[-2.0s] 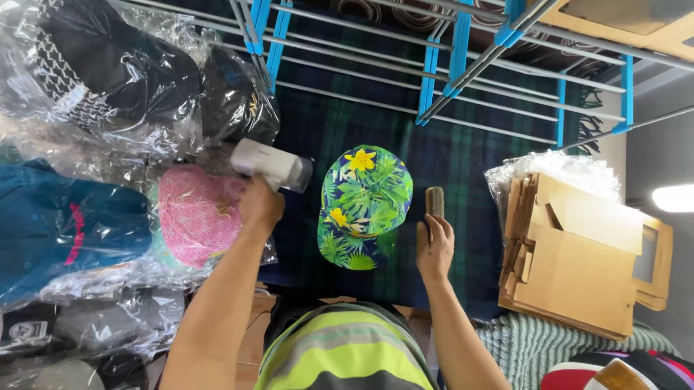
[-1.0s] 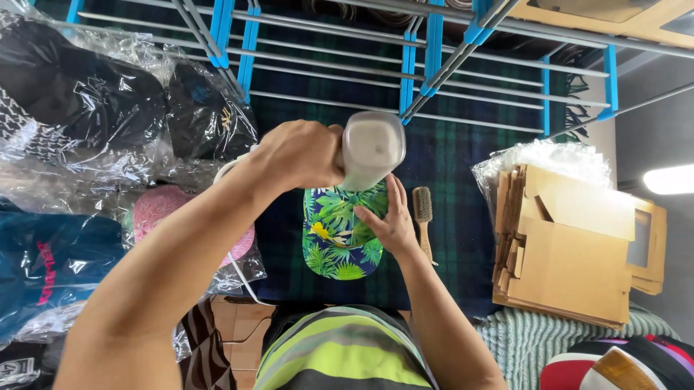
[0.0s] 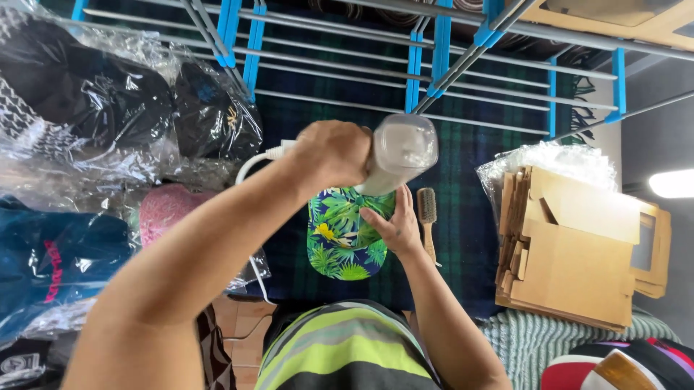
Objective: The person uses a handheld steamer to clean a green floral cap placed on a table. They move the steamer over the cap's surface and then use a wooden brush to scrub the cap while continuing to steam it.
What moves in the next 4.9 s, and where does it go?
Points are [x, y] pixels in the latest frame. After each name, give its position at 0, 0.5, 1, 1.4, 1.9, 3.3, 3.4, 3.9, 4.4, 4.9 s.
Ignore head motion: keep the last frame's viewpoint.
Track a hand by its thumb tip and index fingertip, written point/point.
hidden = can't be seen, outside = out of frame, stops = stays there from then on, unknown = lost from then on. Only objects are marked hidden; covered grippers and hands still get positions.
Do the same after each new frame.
white handheld steamer: [397, 154] [396, 153] [375, 152] [348, 126] [307, 125] [292, 141] [277, 165] [274, 200] [324, 175] [334, 168]
left hand: [361, 170]/[360, 161] [359, 166]/[355, 158] [342, 172]/[336, 160] [327, 147]/[317, 145] [296, 146]/[283, 138] [288, 161]/[276, 166] [272, 189]/[264, 197] [284, 226]/[259, 190] [311, 206]/[290, 194] [319, 196]/[299, 188]
right hand: [358, 215]/[391, 176] [359, 213]/[393, 175] [359, 214]/[395, 175] [362, 212]/[395, 172] [367, 200]/[399, 166] [372, 196]/[397, 169] [369, 197]/[396, 169] [379, 192]/[398, 168] [380, 177]/[386, 160] [378, 176]/[383, 162]

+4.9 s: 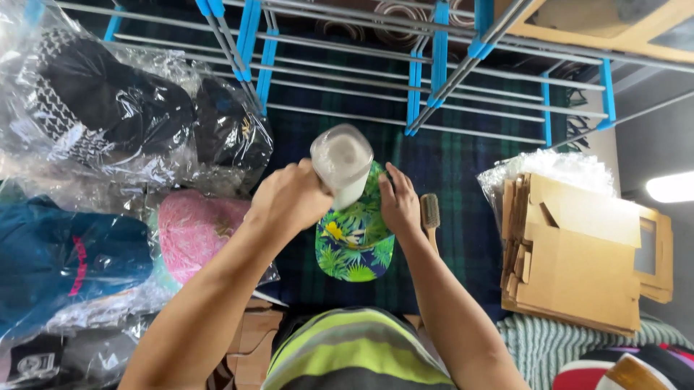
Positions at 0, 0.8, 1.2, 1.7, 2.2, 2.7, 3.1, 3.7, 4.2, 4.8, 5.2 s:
white handheld steamer: [342, 164] [278, 206] [276, 185] [305, 185] [299, 157] [280, 231] [414, 198] [384, 136] [376, 143] [448, 189] [406, 156]
left hand: [328, 188]/[308, 183] [288, 225]/[281, 229] [284, 205]/[277, 209] [294, 201]/[284, 216] [299, 193]/[291, 189] [303, 255]/[292, 243] [413, 262]/[408, 225] [361, 239]/[321, 200] stops
right hand: [382, 177]/[386, 165] [384, 173]/[389, 160] [384, 173]/[386, 160] [385, 175]/[387, 162] [392, 177]/[389, 160] [341, 269]/[344, 242] [419, 245]/[416, 236] [392, 169]/[408, 144] [388, 175]/[406, 151] [451, 206]/[453, 208] [406, 188]/[425, 169]

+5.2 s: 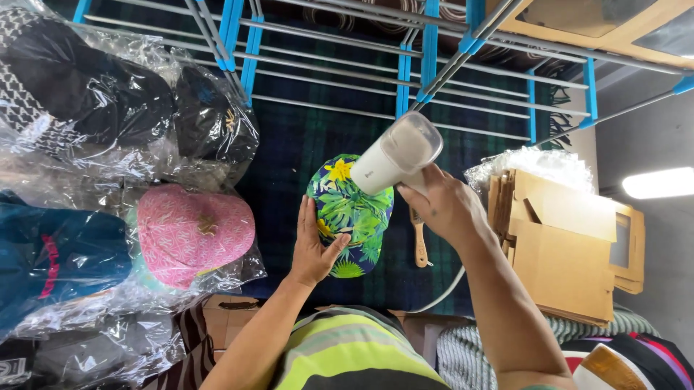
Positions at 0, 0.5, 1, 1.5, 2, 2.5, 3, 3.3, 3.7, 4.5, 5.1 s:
white handheld steamer: [396, 154] [398, 160] [405, 139] [438, 196] [413, 139] [431, 228] [425, 203] [411, 189] [394, 157] [427, 197] [430, 204]
left hand: [351, 238]/[310, 198] [350, 240]/[311, 199] [347, 240]/[308, 199] [344, 241]/[304, 198] [346, 162]/[345, 153] [350, 156]/[354, 154] [348, 161]/[354, 160] [343, 164]/[352, 158] [359, 152]/[356, 156] [363, 155]/[357, 159] [303, 175]/[296, 166]
right hand: [396, 187]/[415, 167] [399, 198]/[420, 175] [407, 175]/[425, 159] [440, 218]/[441, 222] [422, 158]/[432, 156] [427, 247]/[425, 253] [422, 235]/[443, 222] [408, 222]/[429, 202] [397, 194]/[416, 167] [431, 212]/[428, 216] [432, 224]/[429, 226]

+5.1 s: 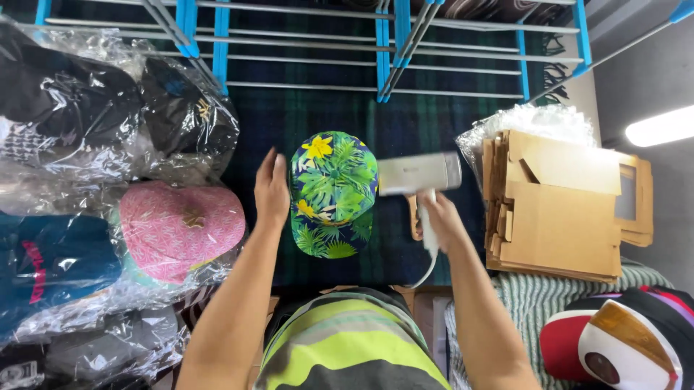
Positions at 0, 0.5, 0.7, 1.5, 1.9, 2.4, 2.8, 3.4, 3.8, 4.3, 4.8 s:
white handheld steamer: [419, 175] [396, 205] [387, 198] [391, 247] [391, 250] [382, 211] [388, 210] [438, 215] [292, 220] [299, 248] [313, 205]
left hand: [280, 157]/[275, 150] [301, 223]/[304, 220] [300, 223]/[302, 220] [299, 222]/[302, 219] [300, 222]/[303, 220] [298, 222]/[302, 219] [300, 222]/[302, 218] [310, 246]/[302, 233] [318, 260]/[300, 234] [291, 282]/[286, 258] [319, 234]/[291, 221]
right hand: [422, 196]/[420, 198] [389, 229]/[404, 224] [380, 228]/[401, 224] [379, 267]/[394, 259] [372, 260]/[390, 250] [374, 243]/[399, 230] [376, 236]/[399, 232] [412, 233]/[416, 233] [323, 283]/[322, 249] [301, 144]/[301, 135] [298, 138]/[298, 132]

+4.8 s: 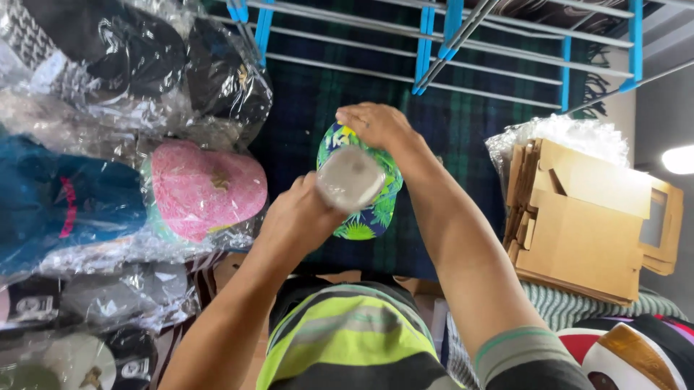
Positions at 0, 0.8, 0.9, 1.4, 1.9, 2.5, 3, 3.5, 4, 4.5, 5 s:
white handheld steamer: [350, 180] [307, 223] [303, 218] [327, 210] [312, 228] [334, 233] [421, 223] [346, 233] [309, 212] [391, 235] [416, 225]
left hand: [353, 208]/[325, 193] [328, 236]/[344, 258] [321, 226]/[331, 243] [347, 225]/[336, 227] [329, 242]/[318, 232] [344, 260]/[346, 252] [318, 212]/[323, 205] [309, 213]/[323, 210] [290, 203]/[321, 199] [288, 203]/[322, 206] [284, 205]/[322, 206]
right hand: [338, 115]/[336, 110] [344, 110]/[344, 110] [345, 113]/[344, 113] [346, 111]/[344, 110] [347, 109]/[345, 110] [355, 285]/[349, 242] [425, 249]/[435, 259] [360, 262]/[373, 251] [323, 240]/[340, 225] [405, 259]/[416, 236] [420, 252]/[442, 254]

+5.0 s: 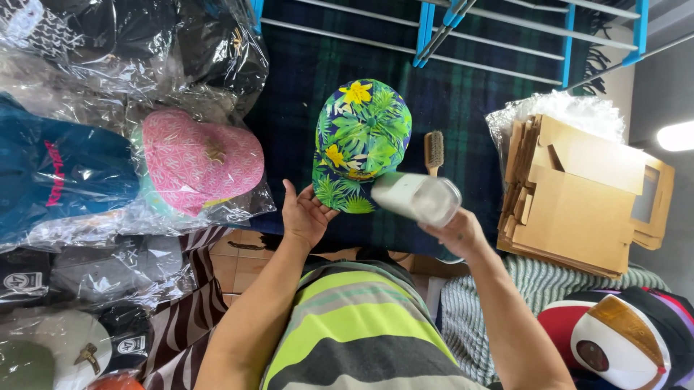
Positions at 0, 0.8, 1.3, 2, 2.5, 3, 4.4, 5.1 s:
white handheld steamer: [416, 199] [380, 217] [416, 211] [427, 170] [443, 94] [427, 74] [453, 86] [456, 100]
left hand: [282, 179]/[321, 181] [312, 186]/[321, 184] [315, 188]/[317, 186] [318, 190]/[319, 187] [317, 191]/[320, 189] [319, 195]/[322, 194] [336, 101]/[339, 88] [333, 102]/[334, 88]
right hand: [420, 226]/[441, 228] [392, 248]/[407, 227] [403, 223]/[420, 218] [424, 197]/[441, 199] [436, 128]/[454, 119] [427, 109]/[447, 96] [466, 96]/[456, 113] [467, 112]/[454, 130]

